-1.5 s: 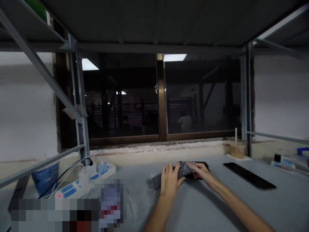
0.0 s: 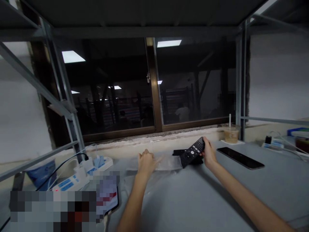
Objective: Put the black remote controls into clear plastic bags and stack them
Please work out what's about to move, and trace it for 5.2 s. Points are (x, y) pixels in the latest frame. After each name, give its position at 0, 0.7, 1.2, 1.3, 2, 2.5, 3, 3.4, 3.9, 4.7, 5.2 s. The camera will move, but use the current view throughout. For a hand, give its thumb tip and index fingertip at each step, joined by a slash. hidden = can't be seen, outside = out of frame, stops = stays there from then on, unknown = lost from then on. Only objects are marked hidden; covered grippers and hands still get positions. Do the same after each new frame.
black remote control: (192, 152) (189, 157) (180, 161) (182, 161) (169, 173) (173, 164) (178, 150) (179, 149) (180, 150) (180, 145) (177, 147)
clear plastic bag: (154, 164) (153, 170) (141, 166) (141, 166) (142, 168) (143, 158) (147, 164) (148, 168) (148, 166) (152, 169) (148, 171)
left hand: (162, 155)/(154, 163) (158, 178)/(157, 166) (144, 165)/(144, 158) (143, 166)/(143, 157) (149, 165)/(147, 161) (147, 158)/(151, 146) (153, 161)/(157, 157) (162, 167)/(162, 164) (159, 164)/(161, 163) (167, 169)/(166, 164) (162, 167)/(163, 166)
right hand: (203, 137)/(201, 142) (198, 140)/(195, 142) (187, 144)/(187, 146) (189, 144)/(189, 147) (177, 175)/(175, 168) (180, 165)/(176, 160) (184, 151)/(180, 148) (182, 151)/(180, 147) (183, 152)/(181, 147) (188, 152)/(182, 149) (190, 154)/(180, 150)

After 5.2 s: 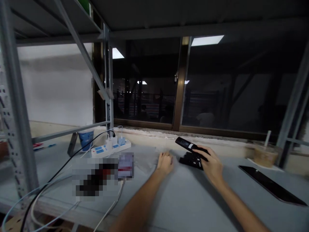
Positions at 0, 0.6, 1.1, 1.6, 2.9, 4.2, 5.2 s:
black remote control: (192, 148) (200, 153) (199, 157) (198, 161) (193, 157) (186, 154) (181, 154)
clear plastic bag: (159, 160) (159, 160) (162, 163) (162, 163) (164, 163) (175, 156) (181, 155)
left hand: (172, 162)/(172, 161) (171, 163)/(172, 164) (177, 166)/(178, 164) (177, 165)/(179, 161) (183, 167)/(179, 162) (177, 159)/(175, 152) (185, 160)/(183, 149)
right hand: (204, 158)/(194, 151) (208, 150)/(209, 149) unknown

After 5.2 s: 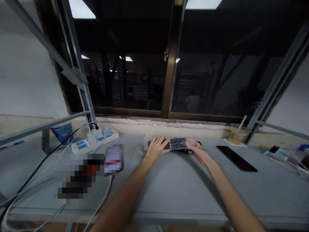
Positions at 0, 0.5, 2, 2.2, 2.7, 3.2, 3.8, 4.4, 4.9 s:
black remote control: (169, 144) (166, 147) (158, 160) stops
clear plastic bag: (169, 144) (167, 147) (161, 159) stops
black remote control: hidden hidden (182, 147) (181, 148) (182, 148) (183, 149) (180, 141) (184, 135) (184, 133)
left hand: (172, 149)/(170, 139) (175, 152)/(174, 140) (164, 152)/(159, 146) (153, 148)/(147, 142) (149, 142)/(151, 140) (157, 147)/(163, 142) (156, 143)/(159, 141) (159, 144)/(159, 143) (158, 146)/(160, 145)
right hand: (184, 143)/(182, 139) (182, 145)/(179, 143) (189, 151)/(185, 149) (189, 151)/(186, 148) (191, 152)/(187, 148) (188, 154)/(187, 150) (188, 142)/(183, 139) (191, 142)/(186, 137) (193, 141)/(186, 140)

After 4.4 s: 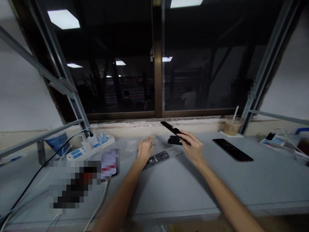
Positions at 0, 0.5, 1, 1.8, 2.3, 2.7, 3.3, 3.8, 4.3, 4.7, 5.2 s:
black remote control: (175, 133) (176, 131) (178, 136) (176, 142) (173, 143) (167, 146) (163, 150) (166, 145) (169, 141) (163, 144) (157, 146)
clear plastic bag: (142, 144) (143, 145) (144, 143) (147, 146) (146, 149) (147, 149) (152, 150) (161, 146) (162, 145) (161, 144) (160, 146)
left hand: (154, 144)/(154, 143) (153, 147)/(155, 145) (154, 145)/(156, 146) (164, 152)/(161, 147) (164, 152)/(160, 148) (162, 149)/(160, 146) (167, 151)/(169, 141) (161, 148)/(161, 139) (164, 149)/(161, 140) (163, 148)/(161, 139) (166, 151)/(167, 136)
right hand: (183, 139)/(177, 135) (185, 138)/(178, 137) (189, 132)/(189, 131) (183, 135)/(184, 133) (182, 135)/(182, 138) (173, 142)/(173, 141) (167, 149)/(164, 142) (178, 140)/(175, 137) (183, 134)/(174, 135) (177, 137)/(173, 135) (171, 143)/(169, 141)

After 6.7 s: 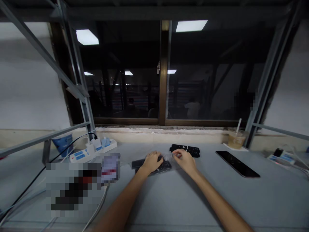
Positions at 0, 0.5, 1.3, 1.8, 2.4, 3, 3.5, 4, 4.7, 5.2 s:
black remote control: (185, 152) (185, 152) (180, 154) (180, 152) (182, 153) (175, 155) (174, 156) (172, 157) (179, 146) (177, 147)
clear plastic bag: hidden hidden (137, 155) (136, 154) (139, 154) (150, 156) (140, 151) (142, 153) stops
left hand: (162, 158)/(161, 158) (164, 161)/(167, 158) (147, 152)/(145, 151) (145, 154)/(144, 153) (146, 151)/(147, 149) (158, 160)/(162, 160) (149, 150)/(152, 146) (152, 149)/(154, 149) (150, 150)/(153, 147) (157, 151)/(157, 149)
right hand: (175, 156)/(172, 154) (169, 160)/(167, 158) (184, 154)/(185, 148) (185, 156)/(189, 150) (187, 155)/(188, 153) (182, 157)/(181, 150) (182, 158)/(177, 152) (178, 158)/(175, 152) (189, 150)/(181, 140) (188, 150)/(180, 141)

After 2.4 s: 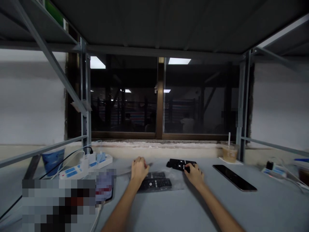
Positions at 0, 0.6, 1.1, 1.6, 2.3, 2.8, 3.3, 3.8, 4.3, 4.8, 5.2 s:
black remote control: (181, 166) (174, 167) (172, 168) (170, 169) (177, 156) (175, 156) (172, 158) (170, 158) (173, 157) (172, 158) (176, 155)
clear plastic bag: (137, 169) (148, 171) (138, 165) (140, 168) (138, 168) (140, 170) (140, 170) (142, 170) (140, 169) stops
left hand: (145, 165)/(145, 164) (157, 175)/(161, 176) (148, 164)/(150, 160) (151, 163)/(153, 163) (149, 164)/(152, 161) (156, 165)/(156, 164) (156, 166)/(154, 165) (157, 169)/(157, 167) (154, 169)/(154, 167) (155, 167)/(154, 166) (154, 165)/(154, 163)
right hand: (186, 170)/(186, 168) (181, 172)/(180, 165) (181, 173)/(175, 167) (177, 173)/(173, 166) (187, 164)/(179, 153) (187, 163)/(178, 154) (176, 160)/(178, 152) (181, 165)/(173, 156) (186, 165)/(173, 158) (183, 164)/(175, 155) (180, 157)/(181, 153)

